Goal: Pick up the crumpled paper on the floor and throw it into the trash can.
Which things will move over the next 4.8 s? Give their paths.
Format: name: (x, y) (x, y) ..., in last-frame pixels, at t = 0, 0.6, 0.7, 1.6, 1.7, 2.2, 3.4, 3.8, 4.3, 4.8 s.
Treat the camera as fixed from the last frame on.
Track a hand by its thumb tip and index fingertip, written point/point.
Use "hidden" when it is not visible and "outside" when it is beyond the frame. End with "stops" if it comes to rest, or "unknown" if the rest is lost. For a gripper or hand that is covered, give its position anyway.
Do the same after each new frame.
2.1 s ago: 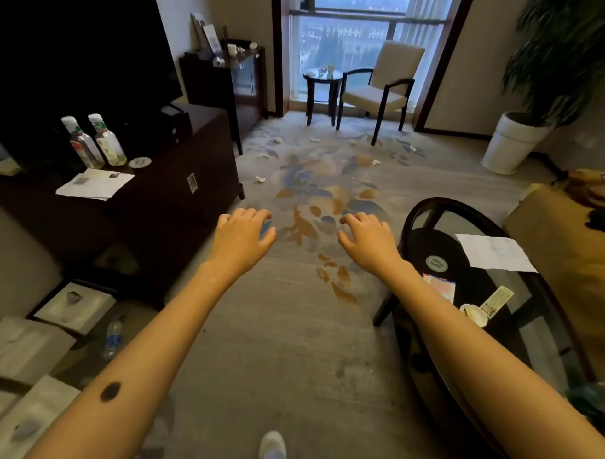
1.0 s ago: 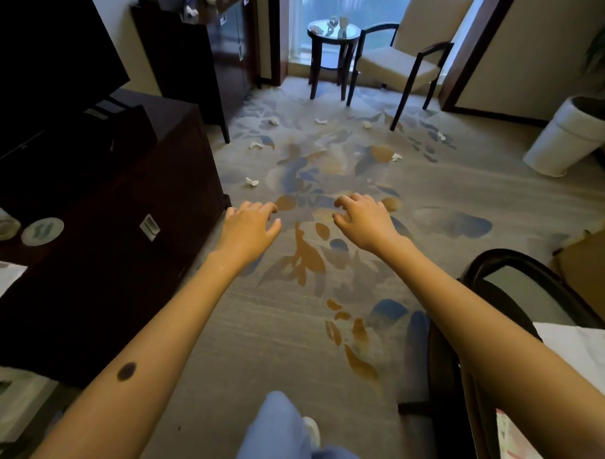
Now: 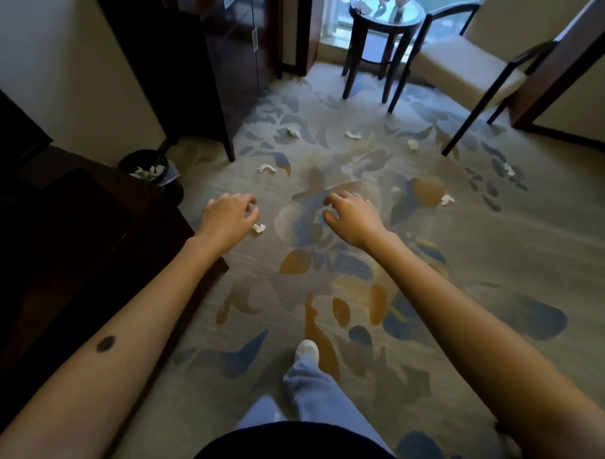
crumpled white tissue: (259, 228) (259, 228) (259, 228) (259, 228) (259, 228) (259, 228) (248, 194) (252, 175) (247, 155) (260, 138)
crumpled white tissue: (268, 168) (268, 168) (268, 168) (268, 168) (268, 168) (268, 168) (248, 191) (252, 173) (254, 160) (264, 145)
left hand: (255, 202)/(254, 197) (246, 114)/(244, 116) (244, 104)/(242, 106) (245, 156)/(239, 156) (249, 177)/(242, 177) (262, 223)/(252, 221) (244, 196)/(241, 189) (244, 167)/(242, 166) (247, 155)/(248, 155) (261, 138)/(262, 139)
right hand: (325, 205)/(326, 197) (293, 104)/(294, 103) (290, 91)/(289, 91) (261, 126)/(258, 128) (260, 144)/(256, 145) (264, 173)/(259, 167) (248, 190)/(246, 193) (244, 169)/(241, 175) (263, 149)/(261, 150) (287, 136)/(288, 128)

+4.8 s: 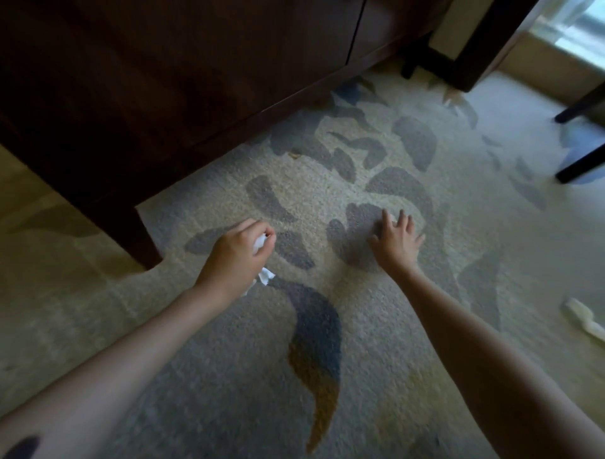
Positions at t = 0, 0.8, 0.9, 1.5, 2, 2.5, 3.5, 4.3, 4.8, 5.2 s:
crumpled white tissue: (259, 243) (238, 205) (229, 175) hidden hidden hidden hidden hidden hidden hidden
crumpled white tissue: (266, 276) (239, 250) (227, 225) hidden hidden hidden hidden hidden hidden hidden
crumpled yellowish tissue: (378, 220) (324, 185) (312, 178) hidden hidden hidden hidden outside outside hidden
left hand: (271, 235)/(269, 241) (248, 194)/(247, 202) (234, 162)/(232, 172) unknown
right hand: (375, 237)/(387, 212) (321, 201)/(328, 204) (300, 171)/(309, 177) unknown

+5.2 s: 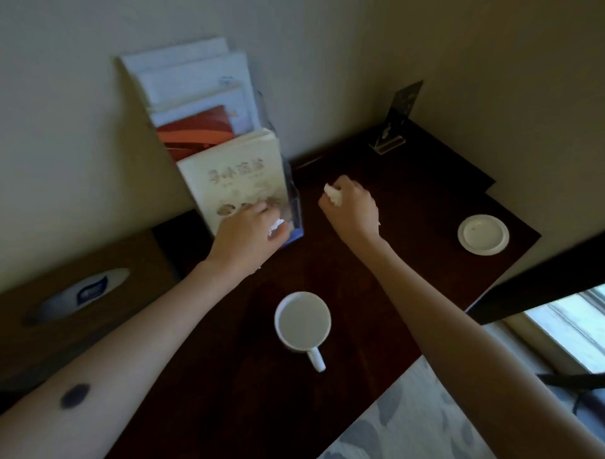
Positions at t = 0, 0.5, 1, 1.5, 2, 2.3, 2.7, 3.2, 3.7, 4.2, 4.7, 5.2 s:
crumpled yellowish tissue: (333, 194) outside outside outside outside outside hidden hidden hidden hidden hidden hidden
crumpled white tissue: (275, 226) outside outside outside hidden hidden hidden hidden hidden hidden hidden hidden
left hand: (279, 220)/(267, 225) outside outside outside outside outside outside outside outside outside outside outside
right hand: (321, 192)/(330, 189) outside outside outside outside outside outside outside outside outside outside outside

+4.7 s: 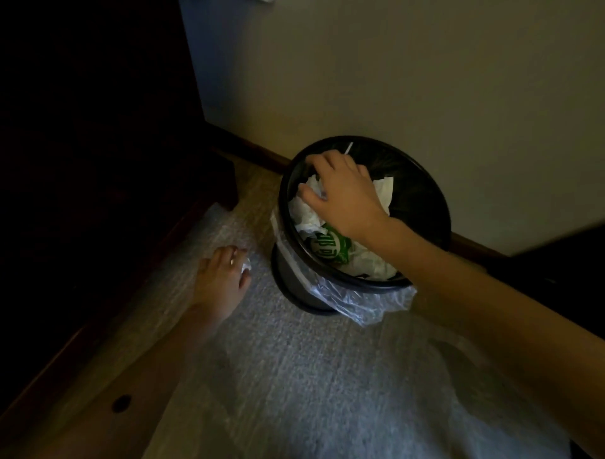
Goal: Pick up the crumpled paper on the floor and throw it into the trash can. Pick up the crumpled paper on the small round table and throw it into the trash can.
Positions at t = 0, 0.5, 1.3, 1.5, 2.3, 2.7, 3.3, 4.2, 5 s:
small crumpled white tissue: (244, 264) (242, 245) hidden hidden hidden hidden hidden hidden hidden
left hand: (247, 272)/(244, 253) (233, 260)/(239, 244) (457, 150)/(459, 124) unknown
right hand: (302, 183)/(307, 160) (311, 159)/(317, 134) outside unknown

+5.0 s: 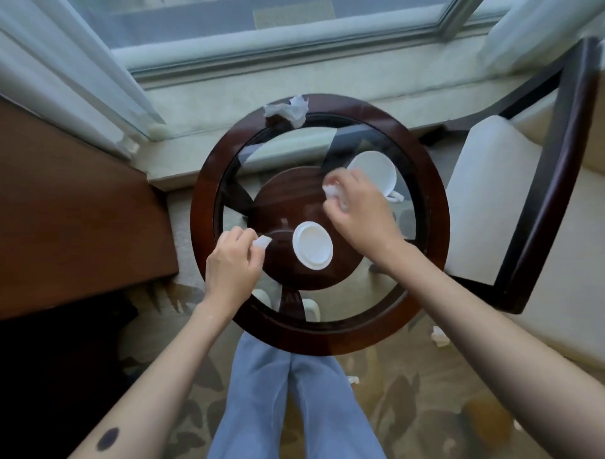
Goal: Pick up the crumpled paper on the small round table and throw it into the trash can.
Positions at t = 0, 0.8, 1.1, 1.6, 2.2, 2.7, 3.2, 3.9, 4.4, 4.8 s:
crumpled white tissue: (262, 243) (218, 190) (235, 172) hidden hidden hidden hidden hidden hidden hidden
crumpled white tissue: (333, 192) (283, 125) (299, 102) (506, 241) outside (516, 452) (433, 359) (424, 353) hidden hidden
long twisted white tissue: (353, 380) (353, 380) (353, 380) (353, 380) (353, 380) (353, 380) (353, 380) (352, 376) (391, 353) (407, 342)
left hand: (253, 241)/(253, 251) (220, 182)/(220, 189) (244, 163)/(242, 171) (422, 284)/(409, 280) outside (430, 445)/(426, 438) (372, 379)/(372, 370) (352, 379)/(352, 373) (399, 344)/(401, 344) (413, 343)/(410, 341)
right hand: (330, 193)/(327, 182) (287, 126)/(287, 118) (299, 104)/(306, 103) (497, 234)/(491, 230) outside (516, 452)/(517, 445) (431, 360)/(435, 355) (420, 355)/(427, 348) (431, 346)/(446, 339) (427, 340)/(435, 333)

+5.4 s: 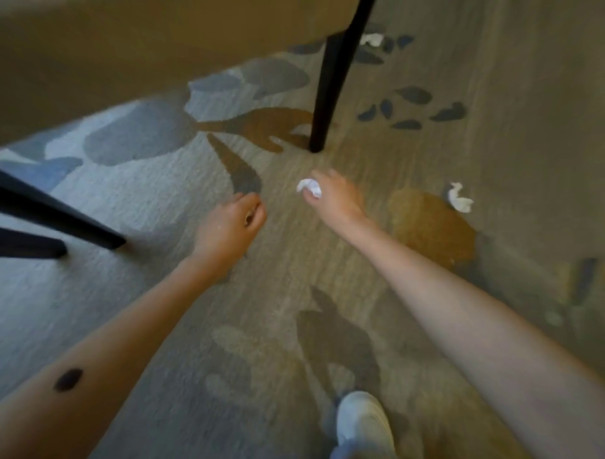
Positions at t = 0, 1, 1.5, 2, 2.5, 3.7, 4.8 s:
crumpled yellowish tissue: (309, 187) outside outside (543, 138) (449, 197) (458, 94) (469, 80)
crumpled white tissue: (459, 198) (459, 198) (459, 198) (459, 198) (449, 202) (461, 100) (471, 86)
crumpled white tissue: (372, 40) (372, 40) (372, 40) (372, 40) (372, 40) (375, 37) (434, 68)
right hand: (304, 186)/(310, 179) outside outside (552, 116)/(556, 122) (445, 189)/(457, 188) (462, 88)/(465, 82) (474, 74)/(478, 67)

